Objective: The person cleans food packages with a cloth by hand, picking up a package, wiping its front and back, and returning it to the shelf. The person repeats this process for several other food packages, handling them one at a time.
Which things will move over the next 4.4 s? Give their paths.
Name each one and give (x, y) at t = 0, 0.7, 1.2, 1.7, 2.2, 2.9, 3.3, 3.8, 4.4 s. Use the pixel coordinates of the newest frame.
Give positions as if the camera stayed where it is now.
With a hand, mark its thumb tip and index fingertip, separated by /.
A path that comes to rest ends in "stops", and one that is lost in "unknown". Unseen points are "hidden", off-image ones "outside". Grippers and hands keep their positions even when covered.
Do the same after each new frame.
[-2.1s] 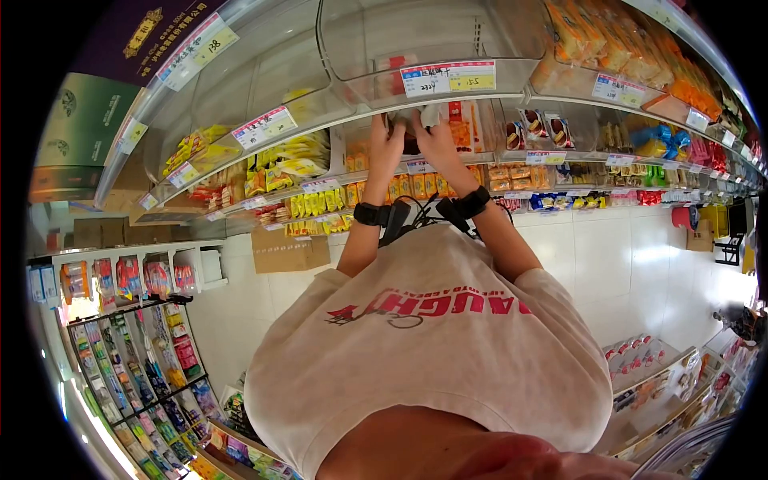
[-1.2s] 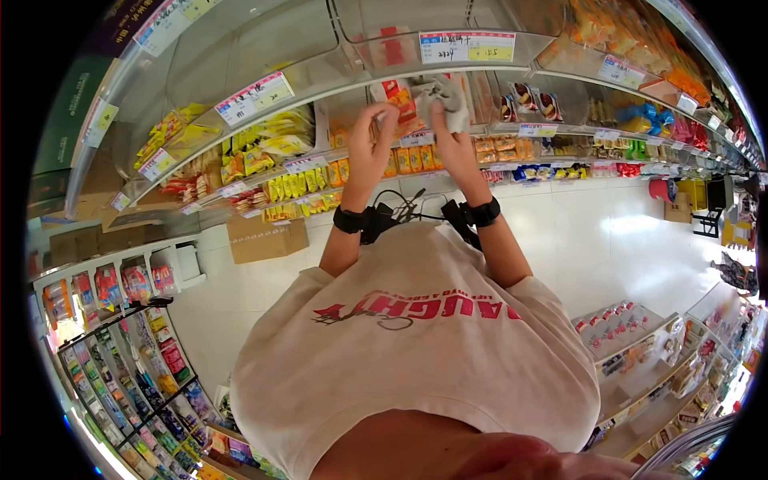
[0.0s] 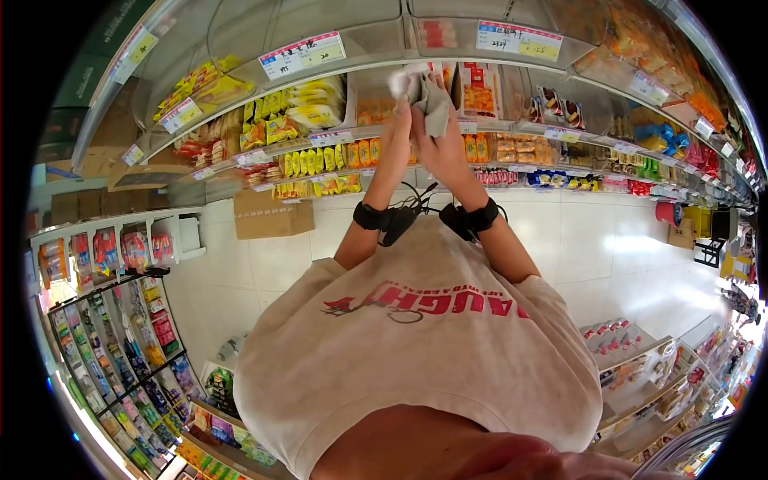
grey cleaning cloth: (432, 106) (443, 118) (425, 135) (405, 138) (433, 157) (535, 166) (510, 158) (485, 163) (402, 152)
orange snack pack with red-white label: (406, 98) (401, 123) (396, 119) (393, 132) (404, 127) (437, 105) (475, 146) (446, 164) (408, 153)
left hand: (406, 104)/(419, 106) (400, 119)/(403, 115) (383, 129)/(362, 115) (379, 144)/(403, 145) (383, 125)/(398, 126) (431, 109)/(441, 109) (478, 160)/(476, 161) (442, 177)/(446, 166) (382, 186)/(389, 165)
right hand: (415, 112)/(429, 84) (440, 117)/(439, 114) (427, 149)/(418, 133) (396, 152)/(404, 129) (434, 168)/(429, 155) (523, 166)/(527, 155) (495, 164)/(500, 146) (462, 165)/(465, 161) (423, 125)/(394, 124)

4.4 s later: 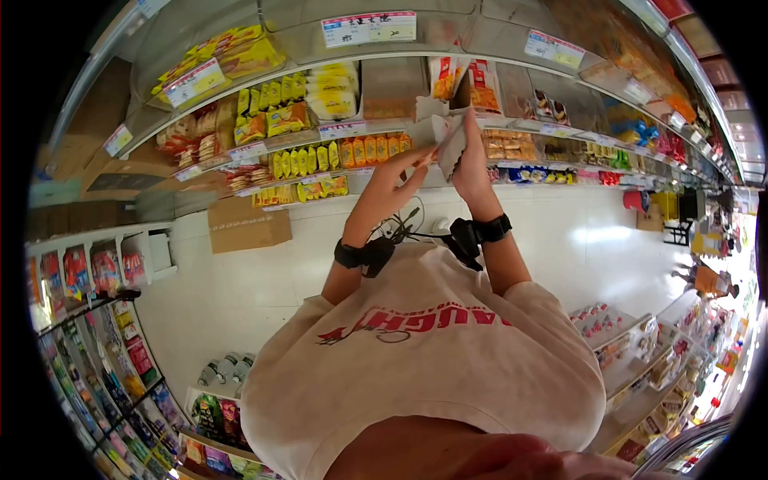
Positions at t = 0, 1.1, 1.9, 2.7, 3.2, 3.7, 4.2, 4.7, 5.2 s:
grey cleaning cloth: (446, 138) (521, 108) (515, 80) (464, 102) (394, 145) (451, 128) (496, 134) (543, 124) (543, 130)
orange snack pack with red-white label: (439, 142) (503, 87) (499, 85) (484, 83) stops
orange snack pack with red-white label: (445, 77) (445, 77) (458, 94) (427, 112) (370, 153) (442, 102) (471, 109) (509, 136) (515, 127)
left hand: (424, 171)/(430, 151) (488, 95)/(488, 69) (462, 96)/(453, 81) (430, 99)/(423, 101) (351, 123)/(351, 122) (433, 112)/(453, 117) (477, 110)/(477, 119) (515, 141)/(504, 101) (513, 132)/(505, 99)
right hand: (470, 113)/(437, 112) (518, 118)/(523, 98) (513, 76)/(505, 70) (474, 90)/(450, 94) (398, 172)/(396, 142) (440, 146)/(454, 105) (490, 149)/(484, 142) (533, 130)/(528, 120) (530, 137)/(532, 130)

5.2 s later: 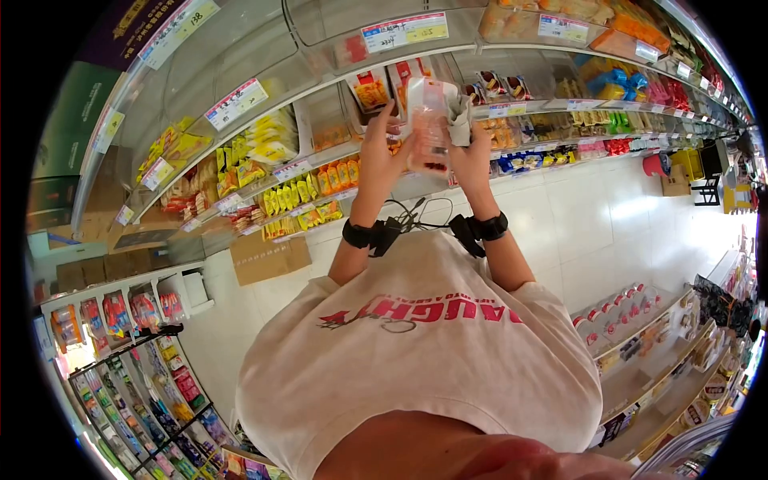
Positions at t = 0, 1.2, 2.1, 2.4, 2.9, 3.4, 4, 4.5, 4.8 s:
grey cleaning cloth: (457, 118) (429, 137) (399, 145) (367, 167) (412, 136) (425, 99) (403, 101) (400, 100) (407, 87)
orange snack pack with red-white label: (428, 125) (398, 127) (351, 134) (334, 147) (383, 136) (408, 94) (416, 88) stops
left hand: (415, 133)/(397, 102) (391, 130)/(397, 131) (339, 148)/(352, 145) (340, 172)/(342, 160) (373, 167)/(374, 150) (390, 96)/(379, 78) (362, 85)/(348, 74) (372, 89)/(360, 86) (352, 82)/(347, 76)
right hand: (442, 131)/(445, 121) (413, 146)/(416, 138) (398, 142)/(397, 140) (352, 165)/(360, 163) (405, 130)/(407, 128) (416, 104)/(423, 97) (402, 108)/(414, 105) (398, 107)/(403, 96) (403, 100)/(414, 88)

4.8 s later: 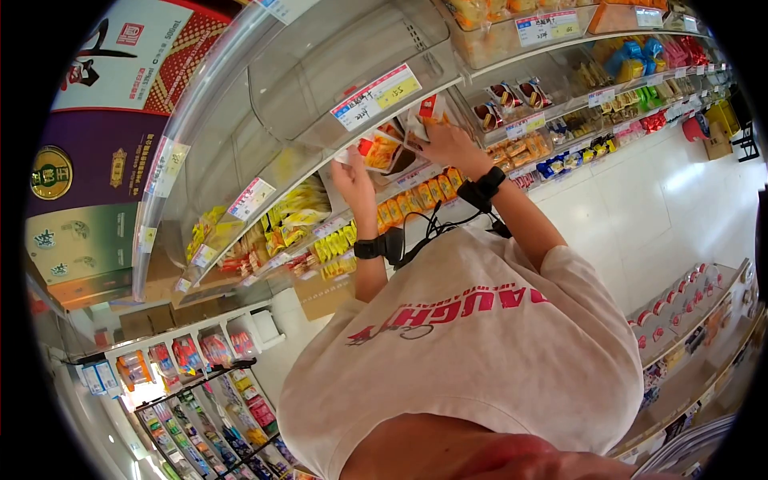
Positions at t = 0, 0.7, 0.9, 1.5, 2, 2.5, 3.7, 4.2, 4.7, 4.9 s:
grey cleaning cloth: (415, 130) (405, 147) (387, 171) (375, 202) (361, 222) (395, 213) (487, 172) (470, 180) (420, 205) (413, 221)
orange snack pack with red-white label: (377, 152) (371, 189) (378, 186) (388, 215) (356, 221) (376, 197) (447, 211) (433, 185) (415, 193) (393, 206)
left hand: (352, 148)/(349, 140) (340, 178)/(342, 168) (360, 182)/(361, 173) (374, 232)/(374, 230) (345, 237)/(359, 218) (369, 217)/(381, 208) (446, 217)/(440, 190) (421, 197)/(406, 175) (394, 211)/(406, 200) (368, 214)/(379, 200)
right hand: (414, 145)/(424, 127) (401, 157)/(399, 153) (383, 190)/(385, 177) (364, 189)/(367, 185) (364, 241)/(361, 217) (396, 223)/(398, 220) (473, 175)/(467, 165) (455, 200)/(455, 188) (418, 216)/(421, 189) (414, 227)/(416, 218)

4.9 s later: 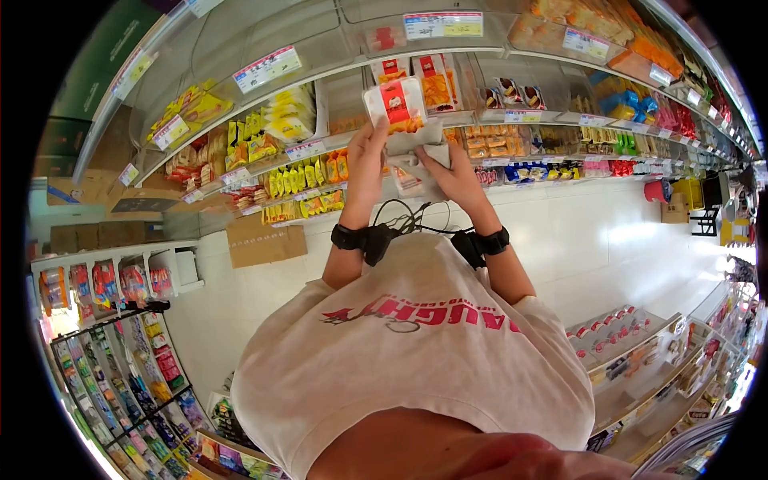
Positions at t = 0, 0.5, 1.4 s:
grey cleaning cloth: (420, 146) (410, 143) (423, 127)
orange snack pack with red-white label: (401, 130) (362, 137) (386, 164)
left hand: (386, 120)/(396, 115) (351, 138)/(363, 139) (377, 172)/(384, 162)
right hand: (421, 151)/(421, 146) (416, 143)/(415, 136) (407, 128)/(410, 127)

